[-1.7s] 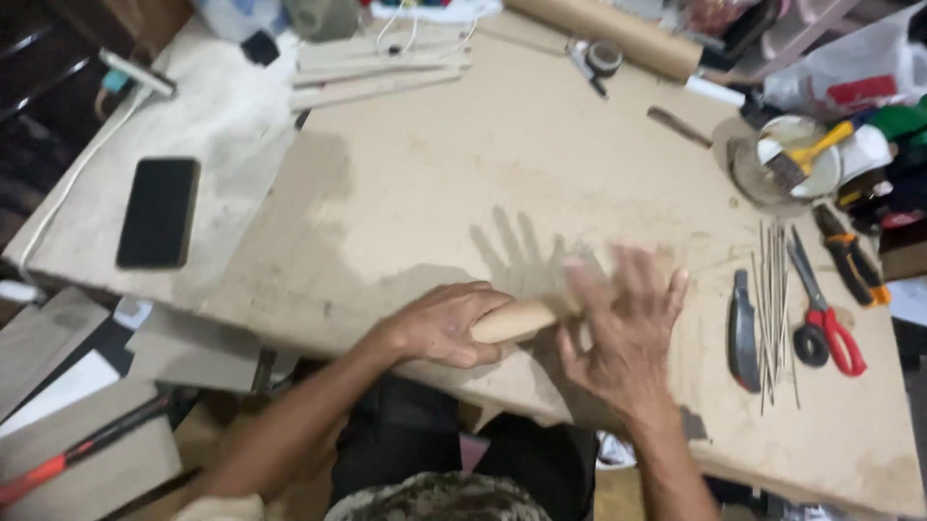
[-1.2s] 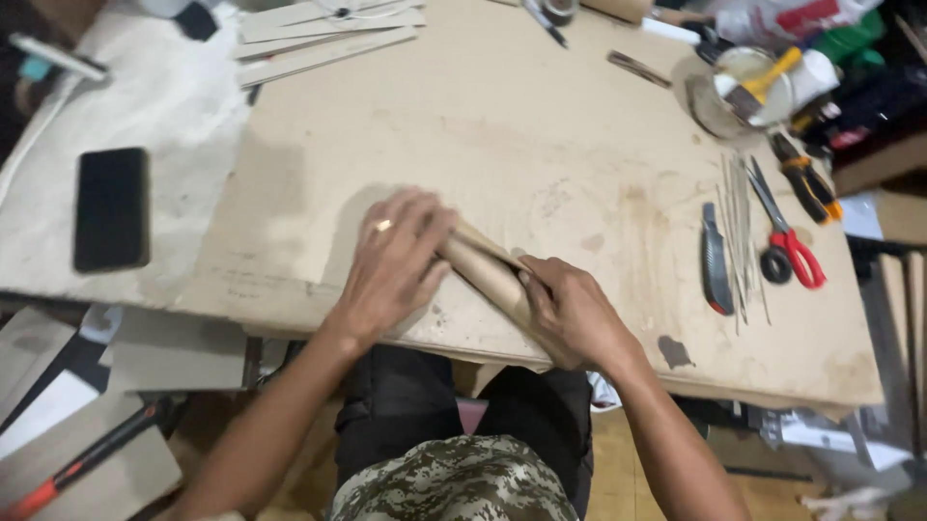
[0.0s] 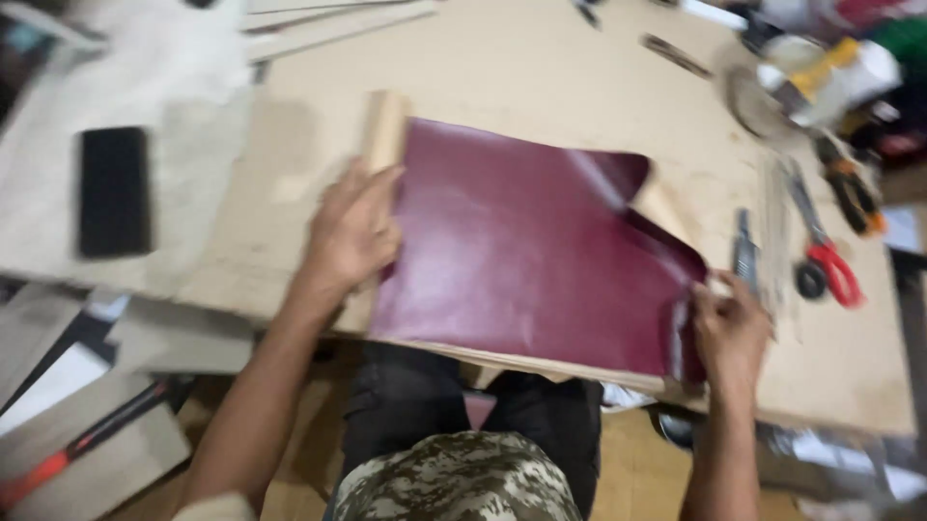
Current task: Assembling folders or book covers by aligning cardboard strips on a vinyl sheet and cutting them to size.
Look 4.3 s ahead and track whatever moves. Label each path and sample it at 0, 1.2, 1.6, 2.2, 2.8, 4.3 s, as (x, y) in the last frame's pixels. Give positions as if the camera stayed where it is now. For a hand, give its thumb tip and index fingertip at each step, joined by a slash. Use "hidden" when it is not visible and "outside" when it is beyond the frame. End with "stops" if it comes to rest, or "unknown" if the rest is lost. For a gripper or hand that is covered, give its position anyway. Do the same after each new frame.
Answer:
maroon vinyl roll with tan backing: (529, 253) (549, 254) (569, 256) (586, 247) (588, 254) (586, 255)
bunch of labeled cardboard strips: hidden (363, 25) (383, 53) (367, 14) (372, 150) (410, 234)
left hand: (394, 232)/(392, 171) (335, 39)/(330, 29) (318, 61)/(348, 64) (325, 25)/(325, 14) (330, 131)/(339, 138) (384, 265)/(387, 228)
right hand: (699, 288)/(709, 276) (574, 210)/(577, 198) (575, 208)/(576, 197) (577, 209)/(576, 198) (579, 211)/(577, 201) (584, 215)/(579, 202)

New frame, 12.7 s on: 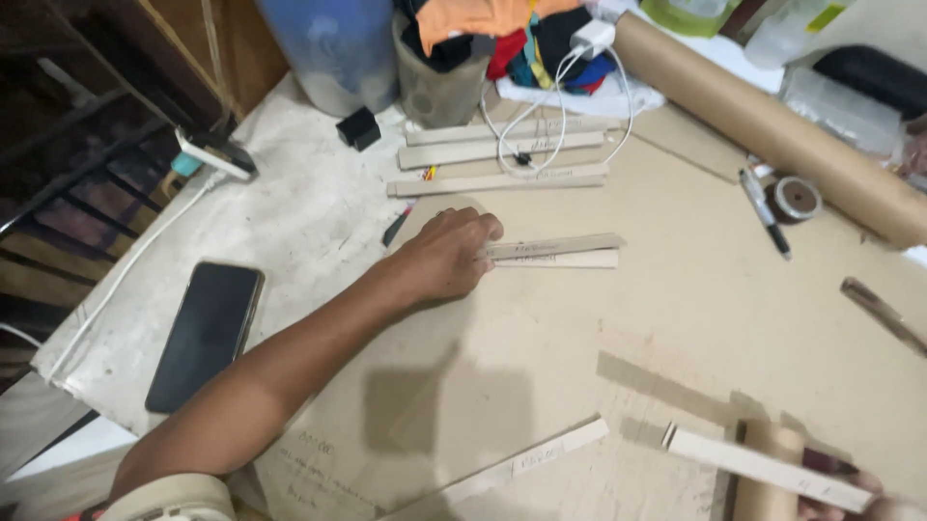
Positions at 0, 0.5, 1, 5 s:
pair of labeled cardboard strips: (543, 252) (550, 237) (810, 433) hidden
single labeled cardboard strip: (500, 469) (500, 469) hidden (527, 390)
left hand: (486, 251)/(493, 233) (483, 261)/(505, 249) (711, 451)/(755, 402) (490, 369)/(507, 321)

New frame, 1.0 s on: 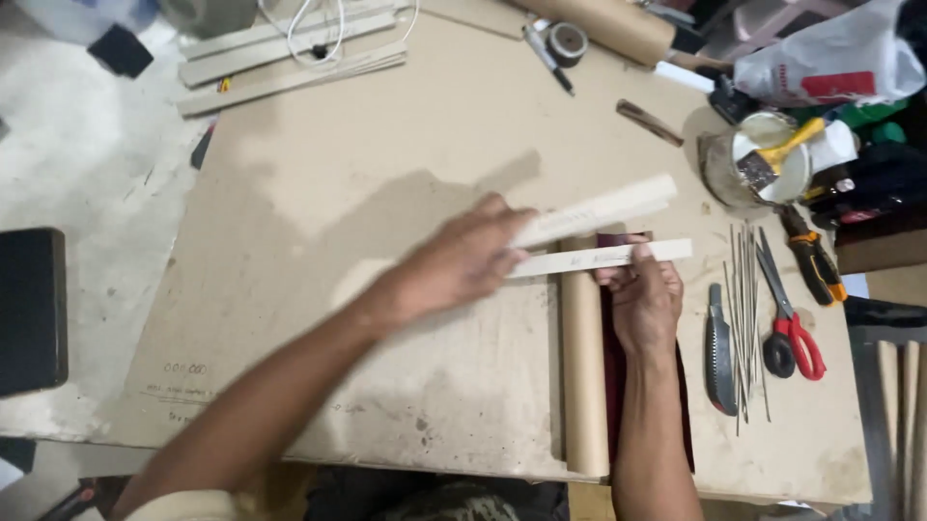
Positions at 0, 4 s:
left hand: (522, 260)/(543, 213) (342, 278)/(349, 235)

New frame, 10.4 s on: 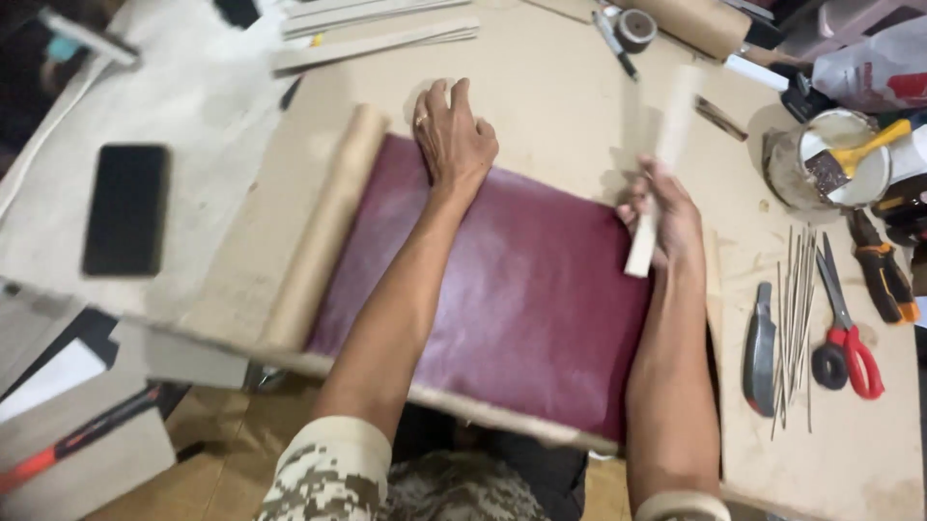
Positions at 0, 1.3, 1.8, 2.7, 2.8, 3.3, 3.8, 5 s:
round metal weight: (633, 29) (575, 207) (348, 262) (355, 245) stops
bunch of labeled cardboard strips: (660, 174) (671, 172) (674, 218) (732, 369) (730, 366) (722, 325) (711, 323) (568, 341)
rectangular cardboard sheet: (181, 355) (181, 355) (181, 355) (191, 327) (192, 329) (171, 352) (162, 435) (630, 340)
left hand: (477, 123)/(468, 84) (586, 229)/(579, 179) (386, 317)/(379, 296) (197, 357)/(120, 355) (198, 359)/(120, 357) (134, 377)/(107, 373) (133, 421)/(155, 383) (563, 390)/(554, 321)
right hand: (650, 172)/(639, 164) (669, 165)/(658, 163) (673, 183)/(672, 159) (759, 310)/(730, 305) (754, 308)/(730, 304) (733, 282)/(717, 265) (708, 318)/(700, 319) (573, 344)/(559, 326)

